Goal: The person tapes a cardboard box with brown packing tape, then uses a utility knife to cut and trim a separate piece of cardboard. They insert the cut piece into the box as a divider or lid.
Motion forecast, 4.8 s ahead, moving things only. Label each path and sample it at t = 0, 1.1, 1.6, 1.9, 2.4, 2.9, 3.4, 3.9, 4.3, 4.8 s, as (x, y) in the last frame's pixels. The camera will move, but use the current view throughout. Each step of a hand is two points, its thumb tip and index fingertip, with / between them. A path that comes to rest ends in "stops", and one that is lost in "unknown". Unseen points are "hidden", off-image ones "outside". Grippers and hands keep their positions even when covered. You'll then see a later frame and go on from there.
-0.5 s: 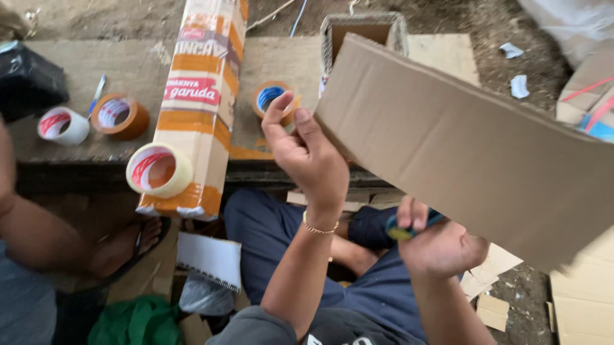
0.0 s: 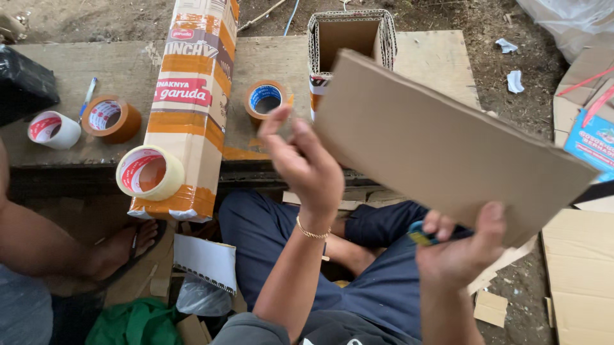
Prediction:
rectangular brown cardboard piece: (446, 149) (433, 131) (428, 132) (430, 108) (410, 67) (431, 66) (432, 63) (467, 89) (514, 132) (527, 201)
blue-handled knife: (424, 233) (475, 194) (465, 199) (463, 177) (462, 108) (464, 127) (378, 124) (419, 184) (450, 242) (495, 319)
tall open-topped taped box: (350, 48) (317, 141) (351, 90) (349, 101) (348, 114) (348, 115) (345, 112) (343, 84) stops
left hand: (302, 127)/(288, 110) (357, 185)/(289, 84) (358, 179)/(304, 80) (358, 160)/(341, 86) (346, 79)/(348, 76) (347, 91)/(349, 75) (352, 94)/(343, 39) (311, 77)/(307, 13) (384, 36)/(378, 46) (479, 123)/(460, 115)
right hand: (516, 211)/(493, 190) (526, 138)/(511, 165) (508, 146)/(492, 170) (503, 127)/(492, 155) (519, 52)/(502, 66) (441, 100)/(451, 91) (402, 87)/(405, 82) (452, 128)/(451, 124) (475, 178)/(489, 174) (523, 234)/(536, 239)

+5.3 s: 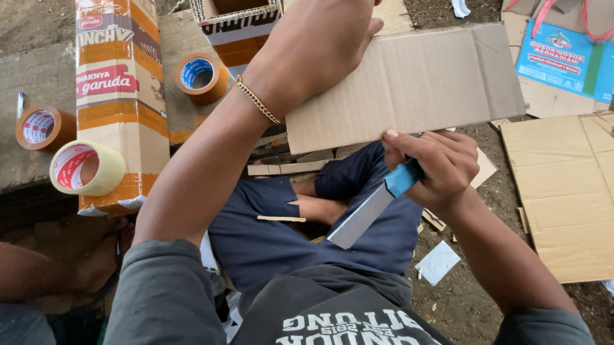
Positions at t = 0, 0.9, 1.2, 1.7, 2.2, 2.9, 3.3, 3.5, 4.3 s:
rectangular brown cardboard piece: (403, 88) (434, 97) (435, 97) (414, 49) (396, 40) (393, 39) (394, 40) stops
blue-handled knife: (379, 201) (373, 229) (369, 218) (440, 149) (433, 119) (375, 43) (372, 42) stops
left hand: (379, 28)/(366, 13) (375, 51)/outside (376, 52)/(373, 2) (379, 38)/(377, 5) (370, 32)/(366, 16) (356, 35)/(363, 28) (355, 36)/(365, 31) (356, 36)/(366, 31) (363, 37)/(364, 32)
right hand: (387, 137)/(393, 132) (385, 158)/(392, 155) (386, 154)/(390, 152) (417, 144)/(423, 140) (420, 138)/(422, 135) (373, 70)/(381, 54) (369, 67)/(378, 54) (369, 65)/(378, 61) (370, 60)/(378, 61)

